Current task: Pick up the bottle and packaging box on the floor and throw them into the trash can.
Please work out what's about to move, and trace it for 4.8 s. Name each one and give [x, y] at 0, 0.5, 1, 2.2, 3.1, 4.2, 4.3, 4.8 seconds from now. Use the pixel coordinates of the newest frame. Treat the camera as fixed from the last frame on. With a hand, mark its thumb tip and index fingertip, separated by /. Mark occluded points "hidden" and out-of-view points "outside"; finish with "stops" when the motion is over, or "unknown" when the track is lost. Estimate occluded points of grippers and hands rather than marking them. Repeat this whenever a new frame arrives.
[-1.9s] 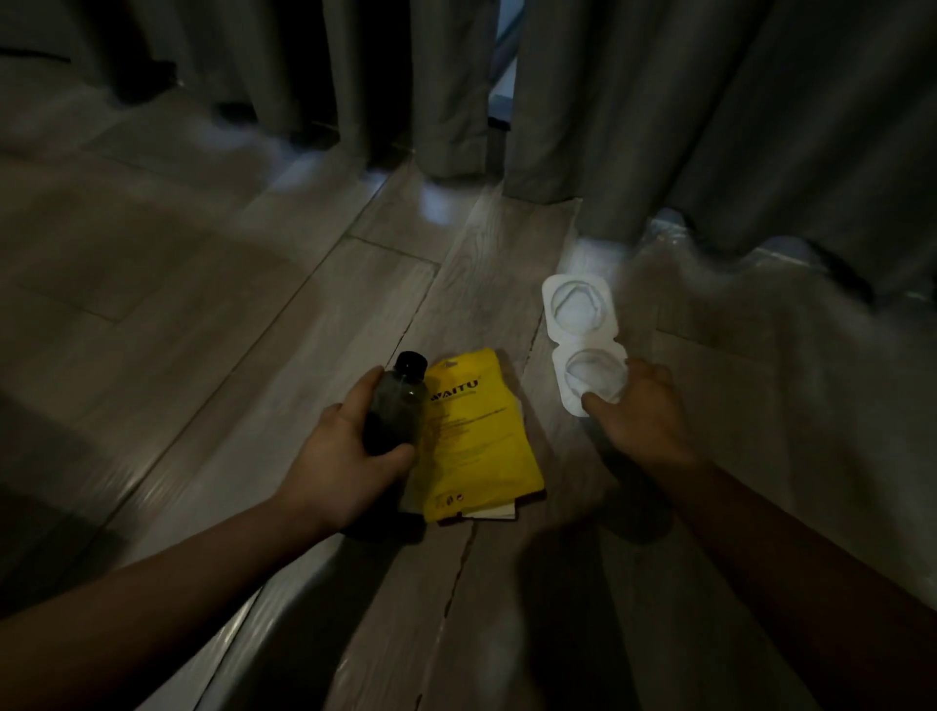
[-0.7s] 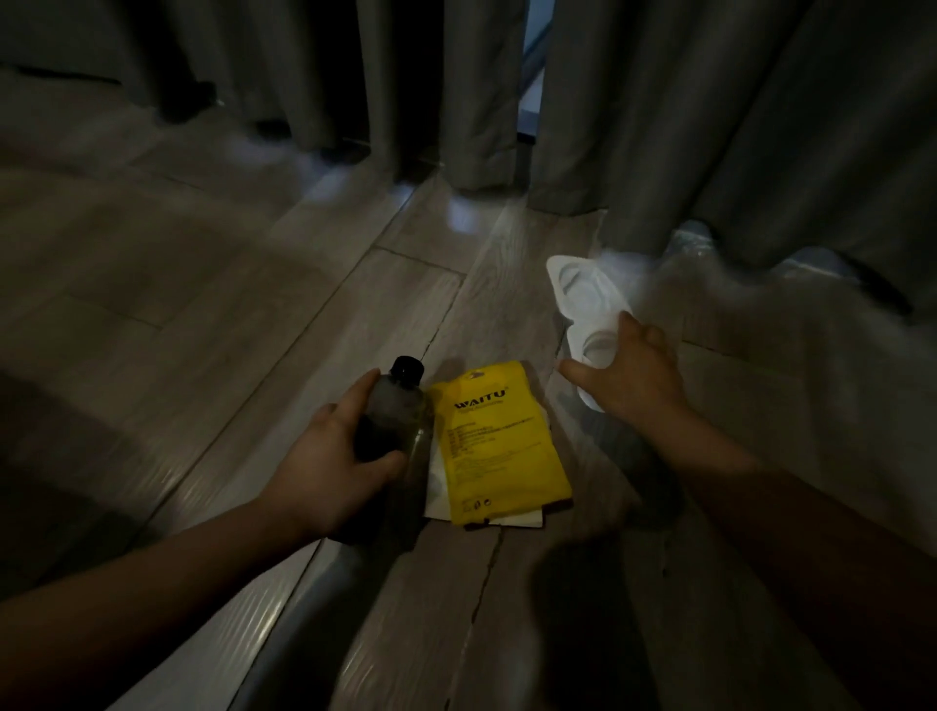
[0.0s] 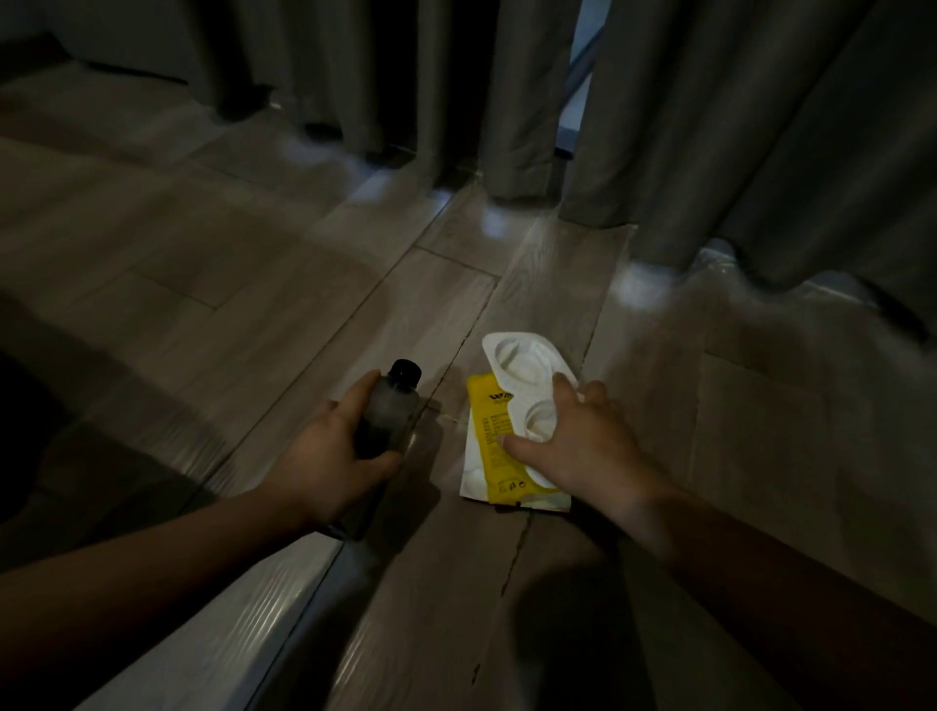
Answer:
dark translucent plastic bottle: [378, 438] [375, 443] [375, 444] [374, 438] [385, 432] [377, 394] [382, 346] outside
white plastic tray and yellow packaging bundle: [530, 400] [513, 429] [513, 424] [510, 432] [509, 431] [554, 353] [568, 303] outside
left hand: [399, 448]/[377, 359] [397, 453]/[374, 363] [395, 452]/[373, 366] [392, 446]/[370, 366] [405, 438]/[380, 361] [399, 391]/[373, 305] [403, 345]/[373, 251] outside
right hand: [498, 435]/[557, 370] [483, 478]/[537, 398] [473, 471]/[535, 397] [464, 468]/[499, 376] [470, 460]/[503, 378] [530, 353]/[531, 319] [543, 310]/[547, 261] outside

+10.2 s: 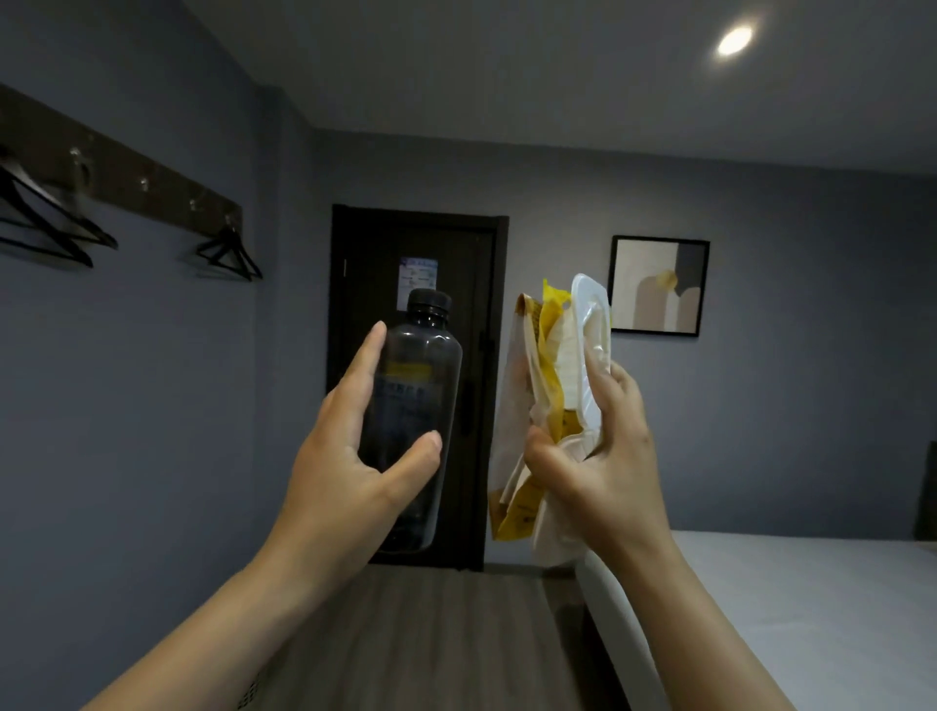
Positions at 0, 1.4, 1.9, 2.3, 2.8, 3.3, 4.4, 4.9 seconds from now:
dark translucent plastic bottle: [411, 419] [328, 373] [298, 386] [251, 409] [225, 434] [227, 471] [205, 617] [201, 631]
white plastic tray and yellow packaging bundle: [555, 412] [374, 370] [339, 382] [298, 406] [275, 433] [268, 465] [233, 625] [234, 656]
left hand: [442, 437]/[382, 318] [335, 377]/[316, 346] [303, 390]/[286, 363] [257, 412]/[237, 391] [230, 437]/[210, 419] [232, 473]/[211, 461] [214, 618]/[187, 613] [210, 631]/[184, 626]
right hand: [531, 434]/[564, 330] [366, 373]/[376, 346] [331, 385]/[337, 362] [289, 408]/[296, 387] [267, 434]/[271, 415] [265, 464]/[264, 450] [232, 619]/[226, 608] [226, 650]/[233, 636]

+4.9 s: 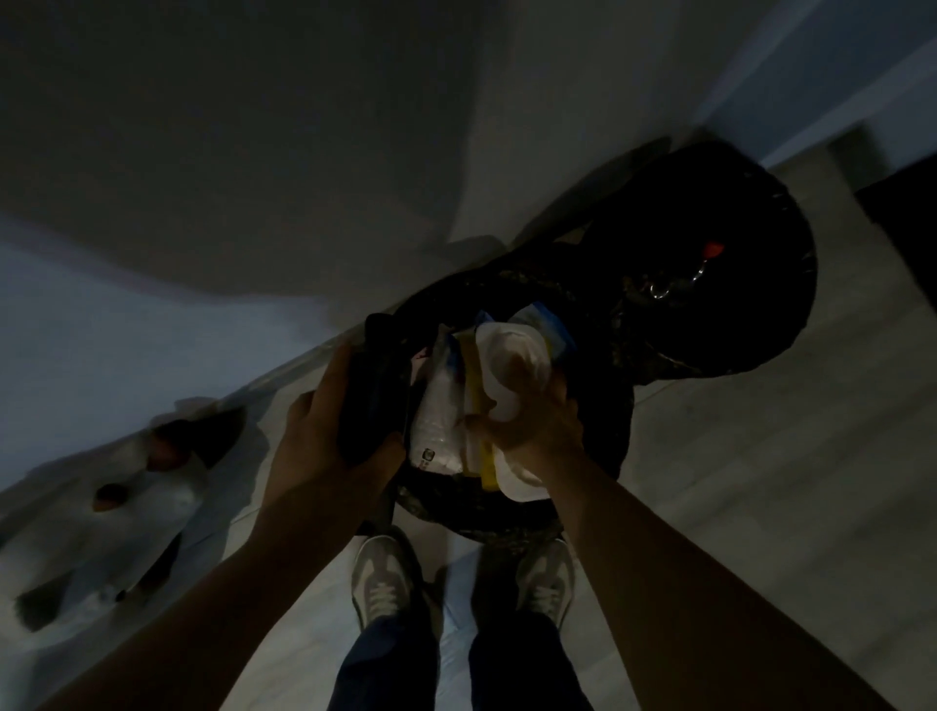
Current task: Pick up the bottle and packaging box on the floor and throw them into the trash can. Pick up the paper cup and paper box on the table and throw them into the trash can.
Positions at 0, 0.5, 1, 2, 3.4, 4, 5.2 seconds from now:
dark translucent plastic bottle: [375, 410] [388, 405] [525, 369] hidden hidden hidden hidden
white plastic tray and yellow packaging bundle: [490, 406] [484, 404] [534, 432] [534, 432] hidden hidden hidden
left hand: [402, 430]/[342, 332] [415, 429]/[368, 339] [552, 419]/[519, 294] [752, 333]/[731, 302] unknown
right hand: [464, 419]/[520, 354] [471, 401]/[520, 349] [662, 440]/[663, 414] [887, 455]/[872, 434] unknown

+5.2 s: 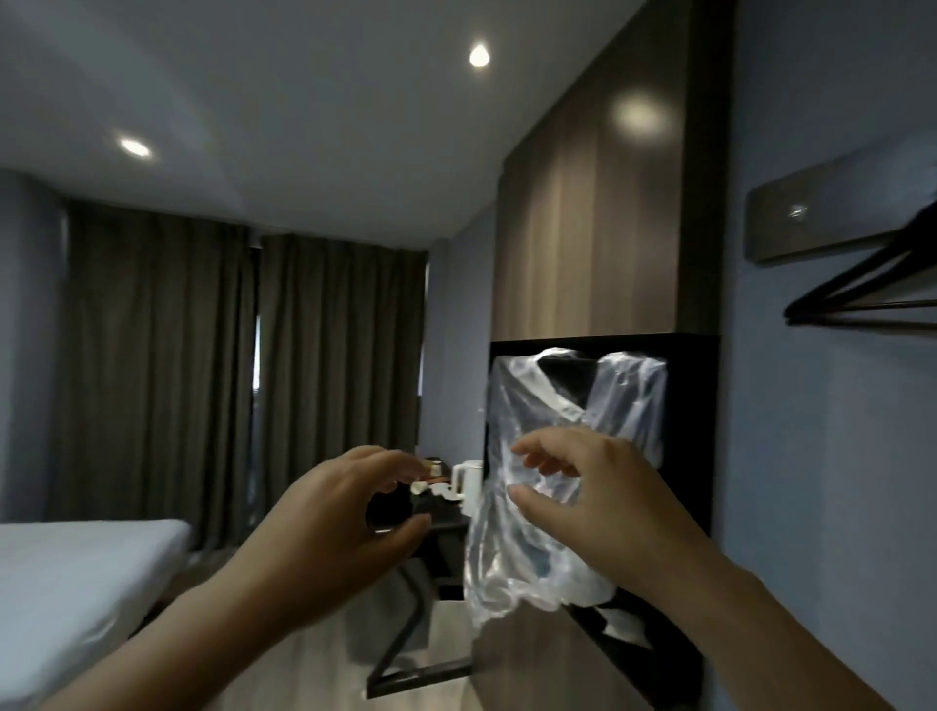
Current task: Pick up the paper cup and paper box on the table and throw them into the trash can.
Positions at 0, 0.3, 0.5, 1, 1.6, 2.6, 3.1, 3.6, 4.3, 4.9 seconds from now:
left hand: [437, 525]/[443, 468] [330, 511]/[339, 463] [320, 489]/[329, 450] [324, 453]/[327, 431] [277, 442]/[283, 426] [332, 437]/[336, 429] [331, 428]/[335, 423] [345, 434]/[348, 430] [365, 437]/[369, 434] [379, 440]/[384, 439]
right hand: [507, 489]/[506, 452] [420, 470]/[420, 443] [414, 460]/[413, 439] [384, 444]/[385, 427] [326, 441]/[331, 429] [358, 437]/[361, 431] [356, 435]/[360, 431] [366, 440]/[371, 437] [384, 444]/[390, 442] [392, 450]/[398, 450]

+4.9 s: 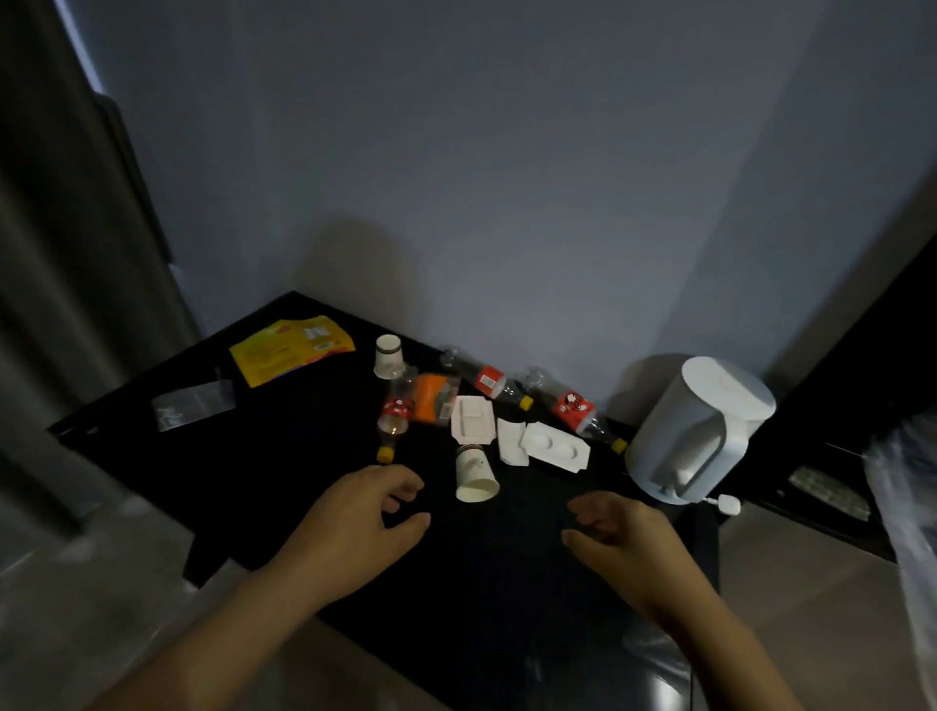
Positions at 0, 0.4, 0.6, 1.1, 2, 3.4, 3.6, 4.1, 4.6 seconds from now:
white paper cup with brown stripe: [474, 475] [474, 475] [474, 475] [478, 473] [438, 480] [439, 477] [439, 477] [453, 441] [522, 391]
flat white paper box with paper slip: [555, 447] [555, 447] [555, 447] [555, 447] [550, 439] [521, 450] [524, 460] [540, 438] [601, 424]
left hand: [432, 512]/[431, 478] [467, 441]/[464, 423] [475, 442]/[470, 429] [500, 446]/[467, 438] [462, 472]/[437, 449] [459, 467]/[439, 446] [458, 465]/[438, 446] [471, 431]/[458, 405] [535, 386]/[535, 348]
right hand: [560, 532]/[562, 502] [562, 462]/[564, 441] [564, 456]/[565, 439] [569, 460]/[574, 448] [536, 454]/[550, 417] [498, 459]/[536, 446] [499, 464]/[535, 455] [512, 438]/[546, 433] [554, 415]/[604, 412]

